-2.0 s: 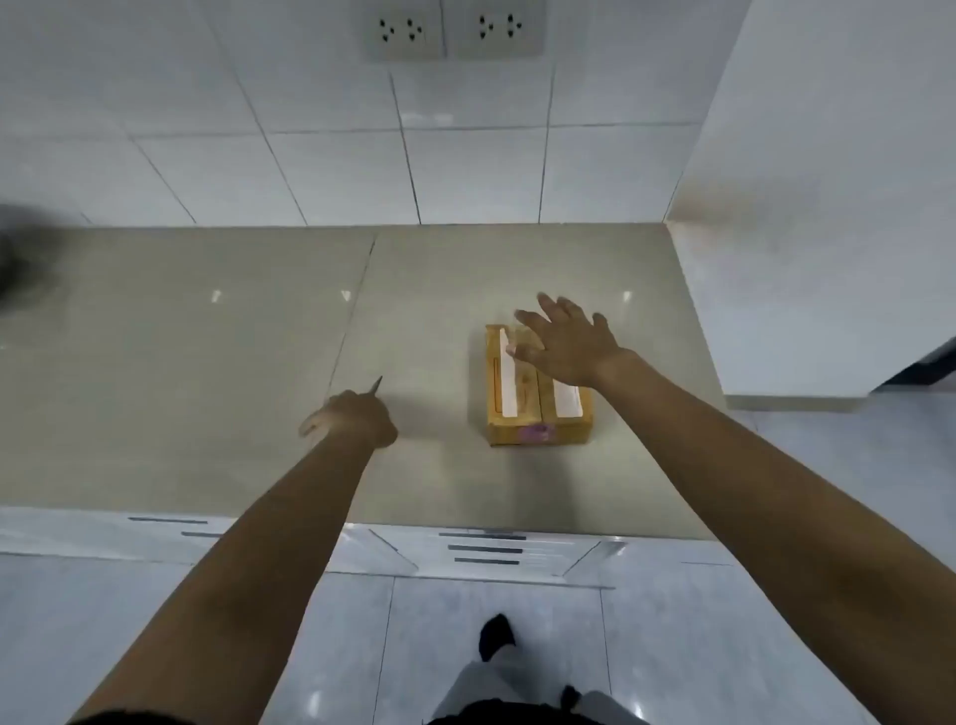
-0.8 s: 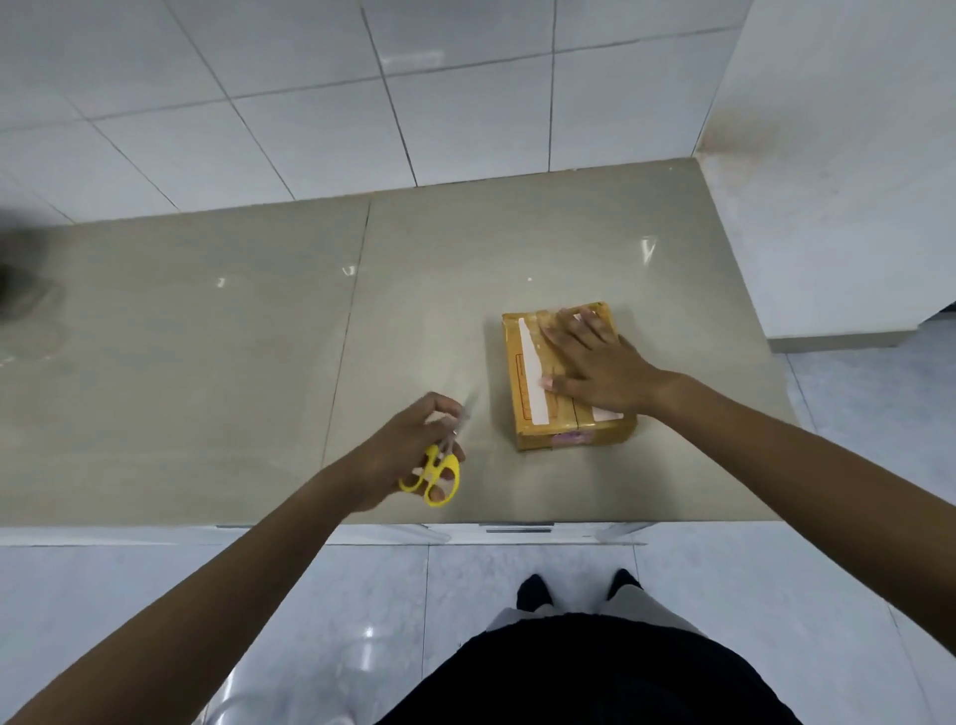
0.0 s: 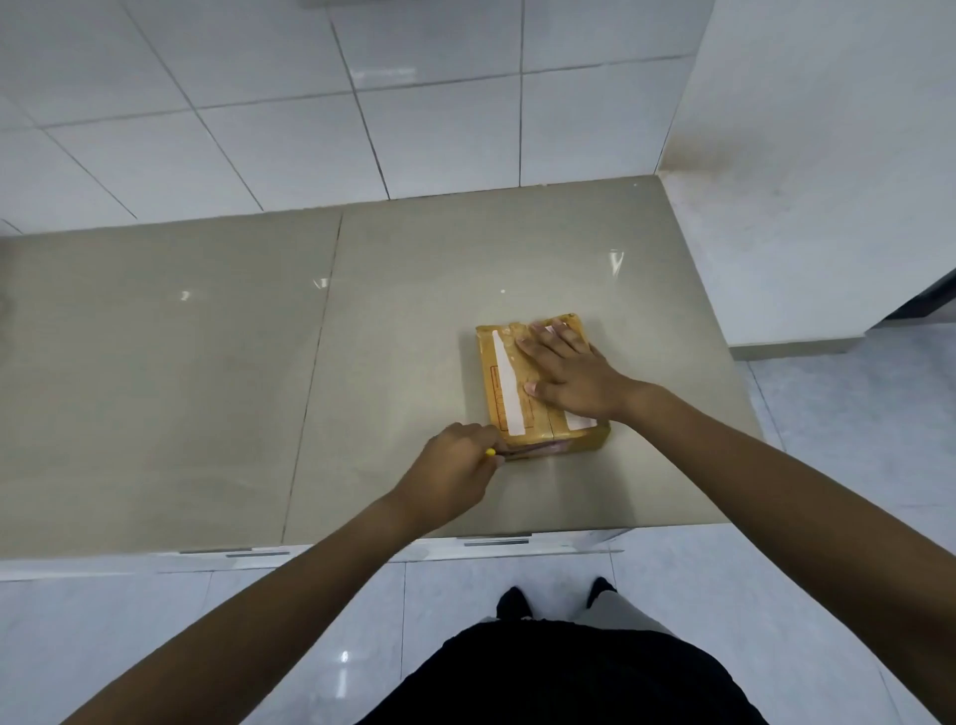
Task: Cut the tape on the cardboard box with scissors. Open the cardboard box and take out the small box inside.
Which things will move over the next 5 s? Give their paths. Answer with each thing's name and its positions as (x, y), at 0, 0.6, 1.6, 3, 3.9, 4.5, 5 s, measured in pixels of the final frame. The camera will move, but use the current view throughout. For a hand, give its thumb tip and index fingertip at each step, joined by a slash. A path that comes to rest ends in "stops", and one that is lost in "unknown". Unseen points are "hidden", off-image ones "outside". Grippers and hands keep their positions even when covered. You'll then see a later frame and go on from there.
yellow-handled scissors: (502, 450) (494, 458) (414, 380) (386, 404) stops
yellow-brown cardboard box: (541, 386) (542, 386) (542, 403) (529, 397) (523, 398) (538, 396) (508, 384)
strip of clear tape: hidden hidden hidden (524, 397) (535, 380) (558, 310) (637, 233)
left hand: (498, 453)/(501, 450) (488, 461)/(490, 457) (381, 427)/(391, 392) (536, 476)/(468, 374) (562, 452)/(493, 393) (576, 451)/(537, 371) (550, 426)/(505, 363)
right hand: (526, 382)/(522, 334) (526, 382)/(522, 335) (557, 471)/(544, 402) (519, 457)/(522, 449) (542, 373)/(543, 379) (600, 255)/(574, 285) (675, 205)/(632, 221)

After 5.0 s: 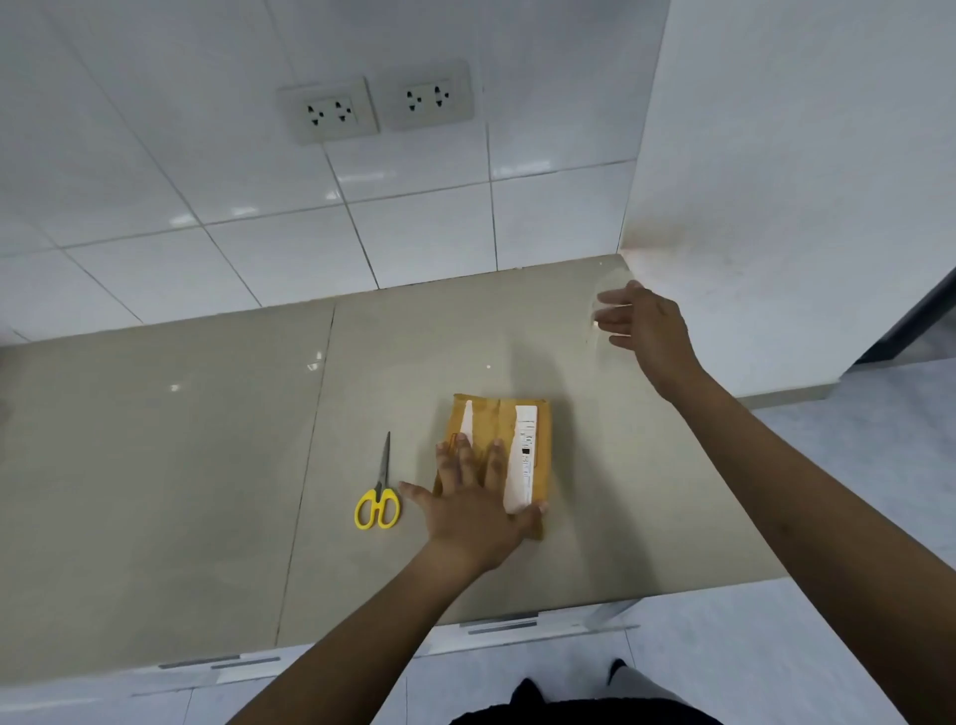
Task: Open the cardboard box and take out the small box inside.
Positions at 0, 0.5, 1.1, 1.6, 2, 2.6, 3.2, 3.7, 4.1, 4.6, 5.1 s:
yellow-brown cardboard box: (497, 459) (468, 452) (472, 453) (473, 449) (483, 453) (489, 462) (492, 464) (482, 459) (482, 467) (491, 459) (496, 451)
strip of clear tape: (600, 314) (581, 423) (576, 422) (577, 412) (579, 401) (579, 401) (579, 401) (579, 401) (579, 401) (579, 401) hidden
left hand: (542, 498)/(494, 437) (514, 487)/(465, 431) (525, 480)/(469, 429) (525, 482)/(471, 429) (475, 450)/(439, 417) (401, 468)/(395, 427) (445, 444)/(417, 421) (436, 372)/(416, 427) (437, 401)/(448, 405) (430, 400)/(415, 383) (415, 501)/(401, 486)
right hand: (631, 288)/(596, 302) (570, 475)/(570, 460) (592, 451)/(577, 433) (547, 454)/(583, 399) (487, 397)/(501, 387) (541, 392)/(538, 373) (528, 419)/(541, 441) (513, 509)/(519, 414) (506, 526)/(527, 419) (483, 460)/(516, 394) (455, 468)/(463, 452)

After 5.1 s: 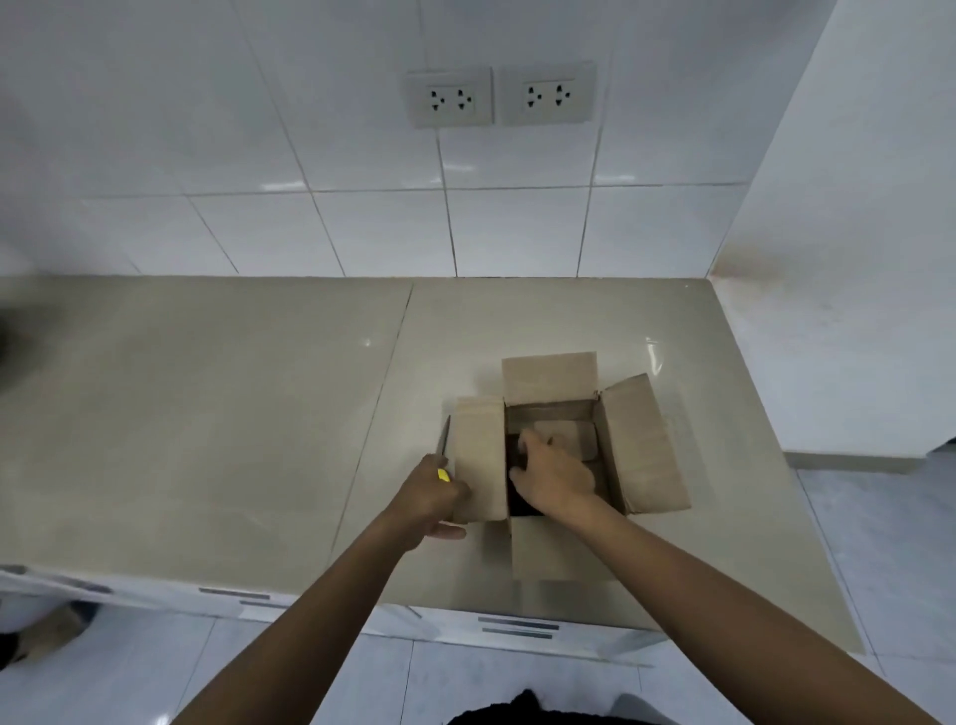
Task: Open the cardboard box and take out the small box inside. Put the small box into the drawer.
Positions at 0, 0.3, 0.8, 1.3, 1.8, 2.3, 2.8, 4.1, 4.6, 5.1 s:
yellow-brown cardboard box: (557, 454) (564, 443) (575, 395) (581, 405) stops
small dark brown box: (517, 481) (532, 458) (564, 445) (560, 552) (567, 556) (564, 553) (564, 554) (549, 668) (563, 693) (563, 693)
white drawer: (518, 622) (518, 622) (518, 622) (518, 622) (518, 622) (520, 614) (517, 660) (513, 721) outside (516, 710)
left hand: (471, 487)/(458, 470) (483, 474)/(468, 470) (509, 438)/(492, 439) (513, 467)/(498, 452) (492, 652)/(530, 659) (474, 622)/(526, 613) (475, 655)/(527, 662) outside outside (466, 721)/(518, 706)
right hand: (515, 463)/(523, 449) (532, 473)/(548, 438) (567, 469)/(572, 432) (587, 588)/(556, 531) (588, 567)/(546, 511) (585, 565)/(546, 508) (584, 565)/(545, 512) (563, 672)/(538, 644) (530, 649)/(530, 580) (538, 654)/(544, 557)

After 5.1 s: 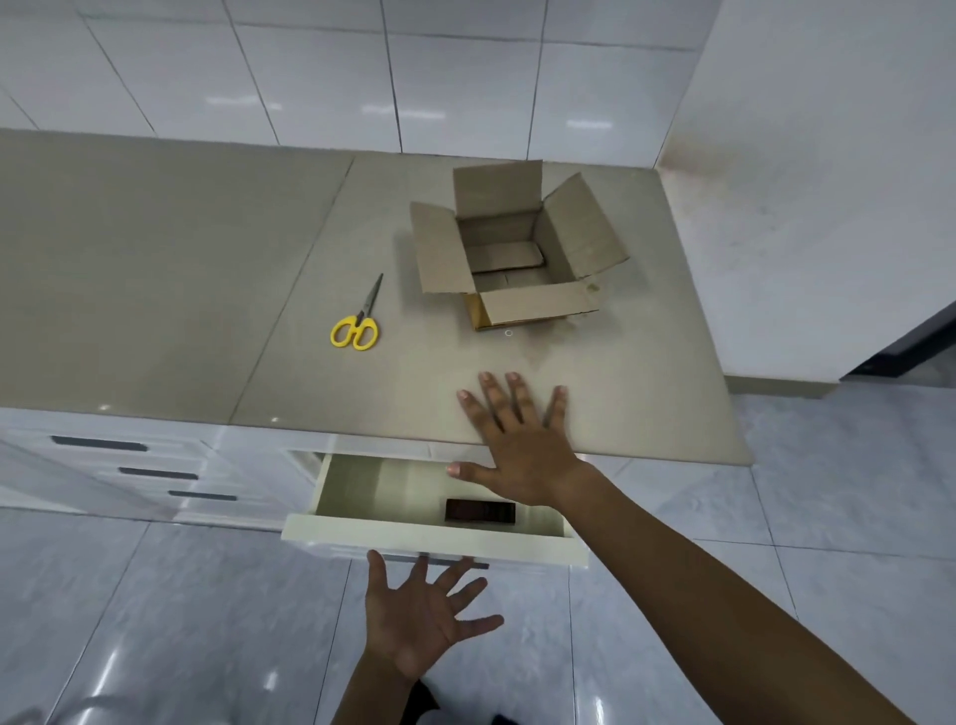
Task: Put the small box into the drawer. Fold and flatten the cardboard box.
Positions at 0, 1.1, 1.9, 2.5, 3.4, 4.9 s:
yellow-brown cardboard box: (514, 254) (514, 254) (514, 254) (512, 259) (505, 236) (499, 232)
white drawer: (433, 538) (446, 467) stops
left hand: (381, 542)/(437, 541) (402, 463)/(448, 462) (423, 377)/(436, 401) (434, 224)/(430, 240) (435, 178)/(433, 186) (415, 153)/(419, 172)
right hand: (450, 464)/(464, 387) (453, 464)/(465, 389) (449, 457)/(462, 389) (633, 210)/(633, 234) (585, 167)/(583, 177) (543, 183)/(558, 149)

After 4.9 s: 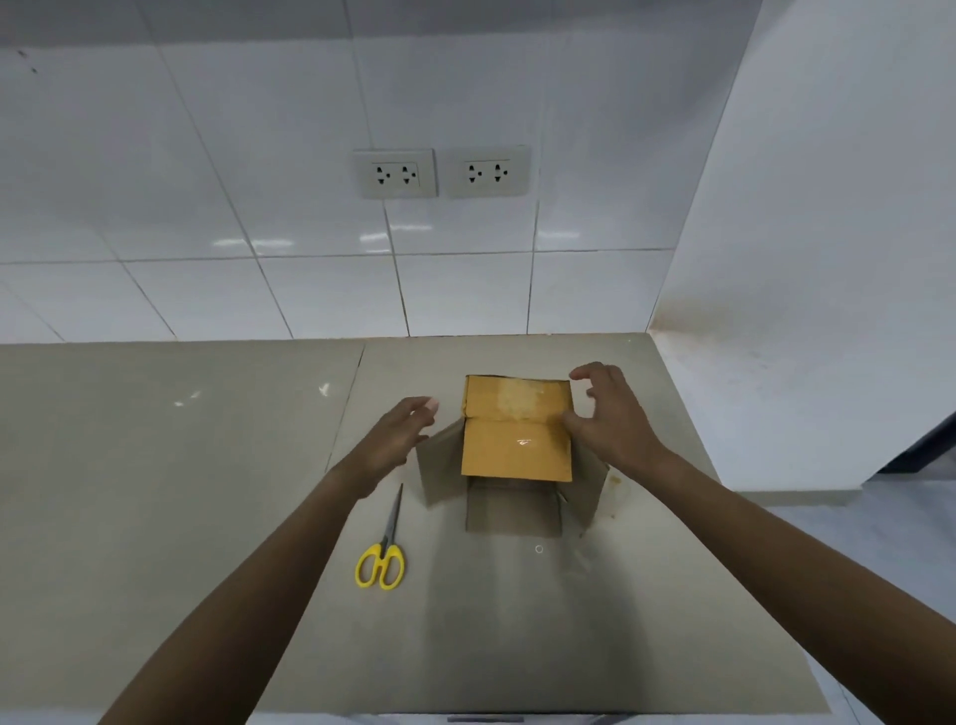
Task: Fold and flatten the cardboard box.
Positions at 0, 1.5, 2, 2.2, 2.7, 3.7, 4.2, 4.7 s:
yellow-handled scissors: (385, 544) (467, 375) (480, 375) (490, 377) (407, 499) hidden hidden hidden
second strip of clear tape: (518, 401) (518, 401) (518, 401) (518, 401) (518, 401) (518, 401) (506, 397) (511, 381)
left hand: (436, 402)/(438, 405) (455, 372)/(465, 370) (474, 378)/(477, 380) (480, 386)/(485, 387) (393, 508)/(399, 502) (519, 435)/(488, 367) stops
right hand: (560, 414)/(569, 378) (490, 423)/(540, 369) (497, 424)/(544, 370) (493, 423)/(541, 372) (505, 389)/(527, 371) (517, 383)/(526, 384) (514, 388)/(493, 383) (509, 376)/(506, 363)

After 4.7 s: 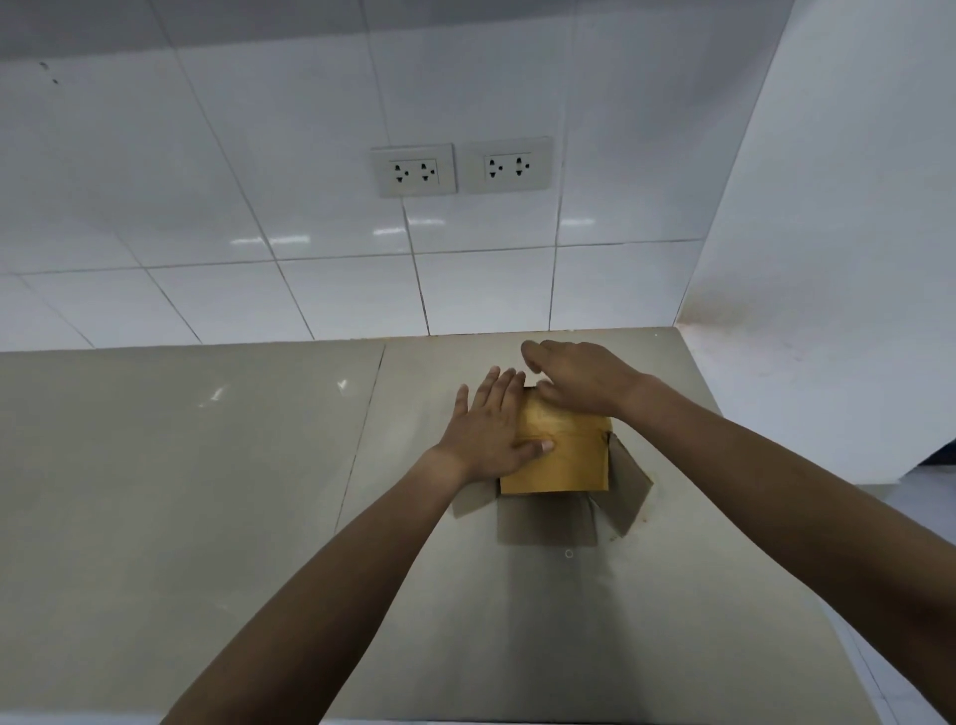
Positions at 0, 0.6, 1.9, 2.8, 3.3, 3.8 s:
yellow-brown cardboard box: (553, 451) (539, 402) (549, 435) stops
second strip of clear tape: (538, 383) (527, 358) (653, 375) (733, 445) (676, 551) (662, 538)
left hand: (551, 437)/(518, 370) (513, 431)/(500, 378) (594, 480)/(573, 409) (598, 468)/(571, 410) (602, 467)/(574, 412) (573, 446)/(569, 412)
right hand: (536, 379)/(533, 365) (537, 346)/(541, 354) (664, 351)/(666, 370) (735, 449)/(751, 456) (691, 561)/(703, 571) (667, 548)/(679, 531)

